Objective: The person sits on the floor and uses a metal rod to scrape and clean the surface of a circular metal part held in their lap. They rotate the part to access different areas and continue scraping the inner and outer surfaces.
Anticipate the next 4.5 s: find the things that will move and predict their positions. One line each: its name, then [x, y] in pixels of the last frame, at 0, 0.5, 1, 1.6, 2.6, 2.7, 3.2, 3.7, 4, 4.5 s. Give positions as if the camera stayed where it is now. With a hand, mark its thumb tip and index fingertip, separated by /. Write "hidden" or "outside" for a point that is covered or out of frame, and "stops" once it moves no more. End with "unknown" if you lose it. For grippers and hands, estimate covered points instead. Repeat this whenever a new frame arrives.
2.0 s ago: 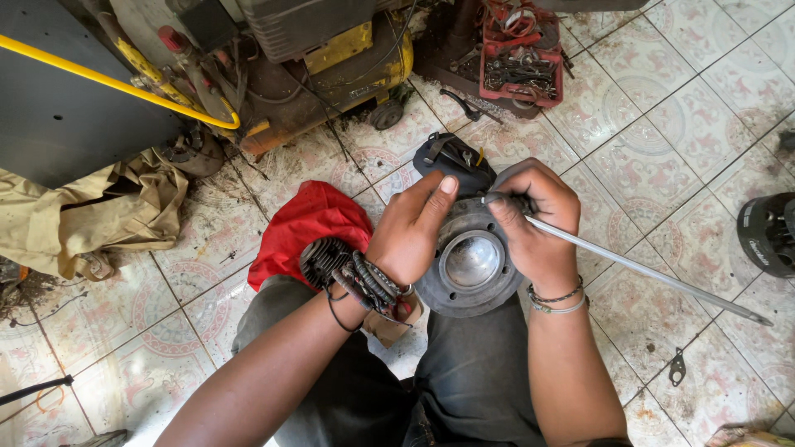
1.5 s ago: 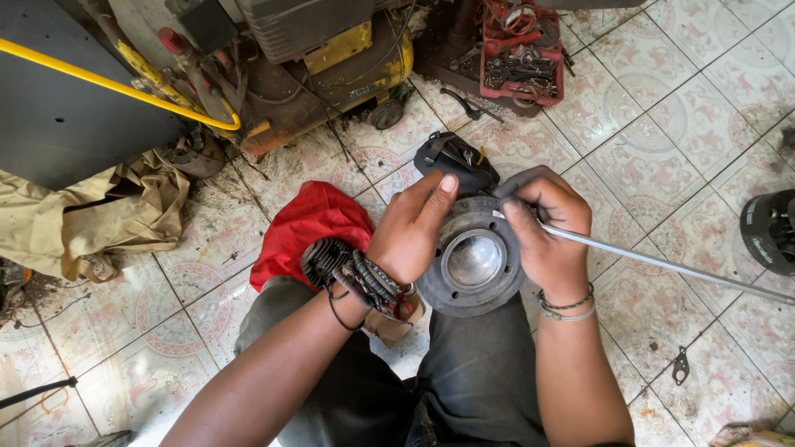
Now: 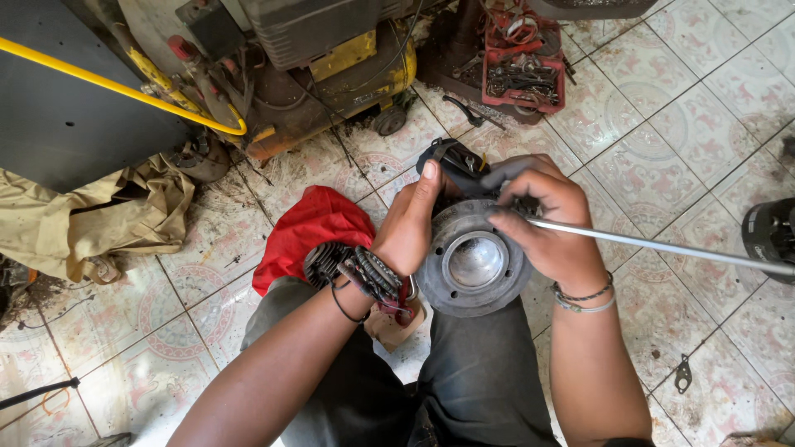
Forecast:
long metal rod: [648, 245] [656, 255] [670, 305] [631, 322] [593, 328] [600, 331] [597, 332] [591, 333] [591, 332] [595, 337]
left hand: [434, 160]/[471, 202] [449, 162]/[476, 201] [472, 193]/[486, 187] [460, 185]/[495, 192] [449, 181]/[486, 199] stops
right hand: [485, 207]/[499, 213] [501, 222]/[514, 223] [557, 208]/[560, 206] [552, 238]/[545, 211] [517, 227]/[514, 225] [515, 232]/[511, 232] [524, 229]/[518, 227] [523, 228]/[518, 228] [520, 231]/[517, 231] [517, 230]/[511, 232]

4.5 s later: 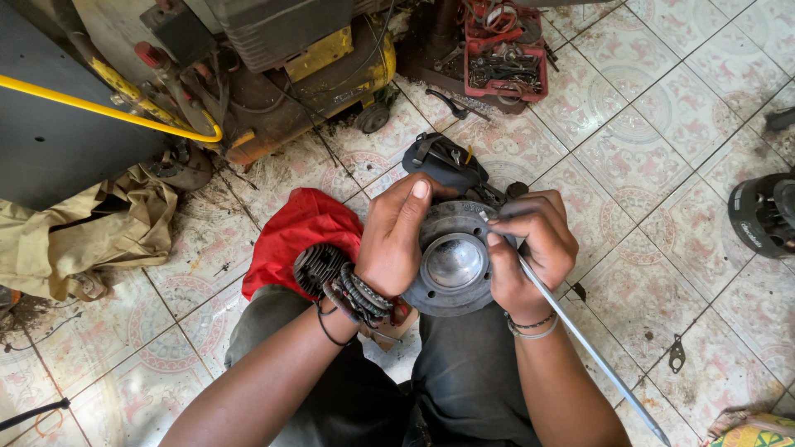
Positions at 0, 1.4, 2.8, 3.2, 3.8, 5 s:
long metal rod: [575, 332] [580, 328] [545, 317] [549, 324] [527, 314] [570, 327]
right hand: [493, 226]/[488, 229] [505, 226]/[499, 224] [481, 219]/[483, 220] [480, 220]/[483, 222] [466, 220]/[468, 222] [497, 225]/[496, 226]

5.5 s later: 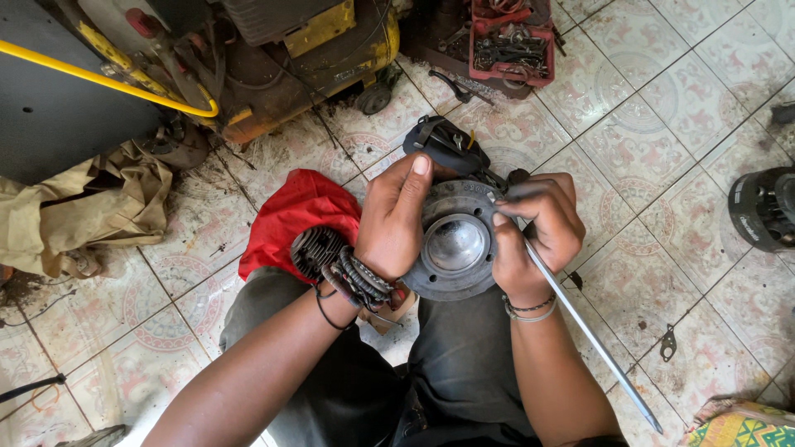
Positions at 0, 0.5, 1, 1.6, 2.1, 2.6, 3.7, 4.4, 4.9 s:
long metal rod: [575, 314] [572, 313] [585, 317] [557, 317] [550, 317] [554, 312] [585, 316] [583, 316] [581, 307]

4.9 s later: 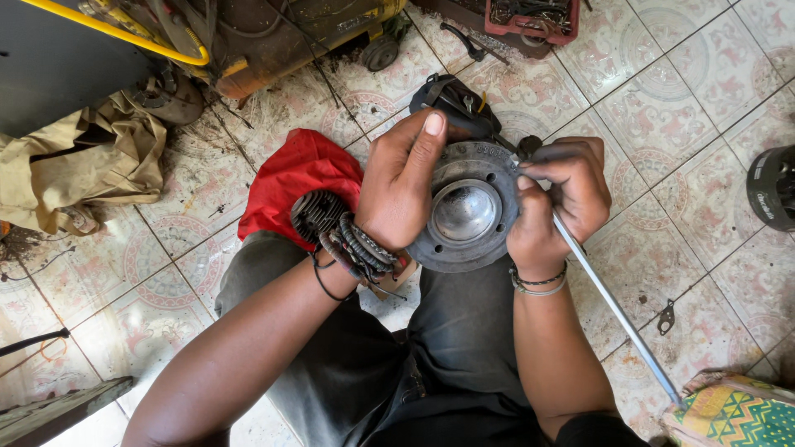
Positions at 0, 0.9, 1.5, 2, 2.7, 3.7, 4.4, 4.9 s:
long metal rod: [598, 283] [585, 285] [564, 293] [567, 289] [573, 290] [630, 267] [592, 279] [591, 281]
right hand: [525, 170]/[523, 174] [518, 169]/[516, 171] [518, 174]/[511, 177] [513, 176]/[516, 176] [511, 184]/[509, 180] [538, 177]/[532, 173] [528, 171]/[524, 171] [529, 172]/[524, 174]

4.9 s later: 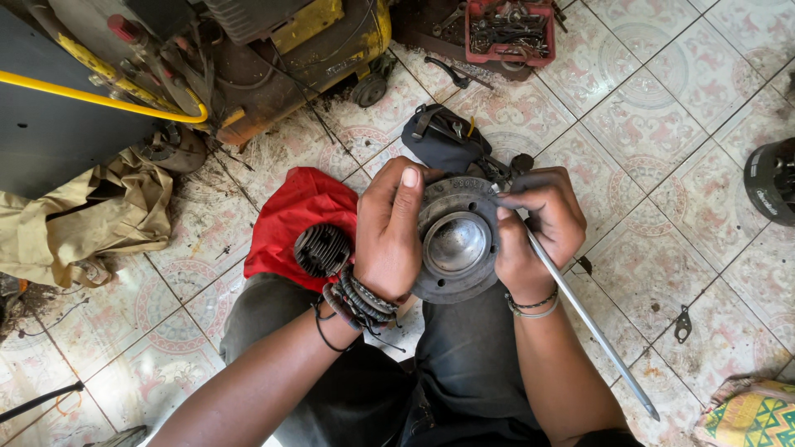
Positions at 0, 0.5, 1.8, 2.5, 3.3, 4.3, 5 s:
long metal rod: [576, 303] [576, 307] [594, 306] [566, 316] [571, 320] [567, 315] [564, 320]
right hand: [506, 202]/[502, 204] [507, 205]/[500, 205] [511, 205]/[500, 207] [510, 206]/[501, 209] [509, 213]/[503, 216] stops

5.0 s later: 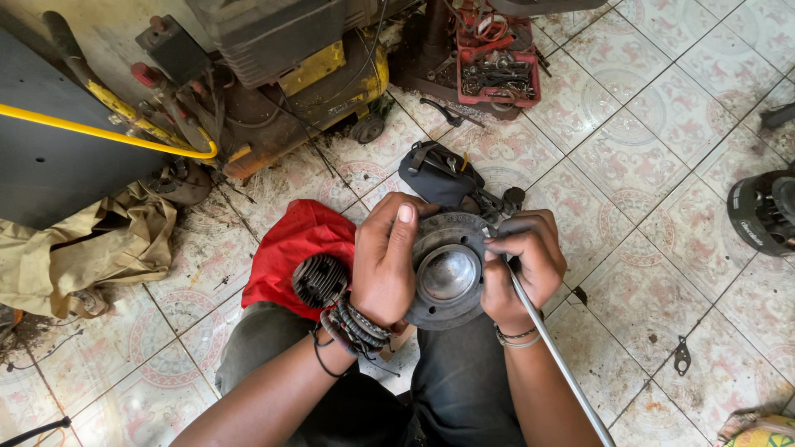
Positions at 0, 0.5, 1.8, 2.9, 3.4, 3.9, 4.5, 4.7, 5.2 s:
round metal cylinder head: [448, 272] [447, 271] [446, 268] [446, 269] [443, 268] [446, 268] [444, 266] [447, 269] [444, 254]
long metal rod: [549, 341] [553, 334] [558, 334] [552, 341] [556, 345] [559, 336] [564, 325] [578, 336] [592, 370]
left hand: [403, 204]/[435, 211] [406, 206]/[435, 213] [401, 202]/[433, 210] [403, 203]/[435, 209] [402, 203]/[433, 209] [404, 203]/[433, 210] [399, 198]/[431, 209] [404, 196]/[438, 209] [423, 160]/[457, 193]
right hand: [493, 245]/[487, 248] [495, 239]/[487, 240] [497, 240]/[492, 242] [494, 242]/[487, 246] [495, 243]/[486, 247] [496, 239]/[491, 241] [500, 233]/[492, 234] [498, 244]/[494, 244] [537, 298]/[534, 280]

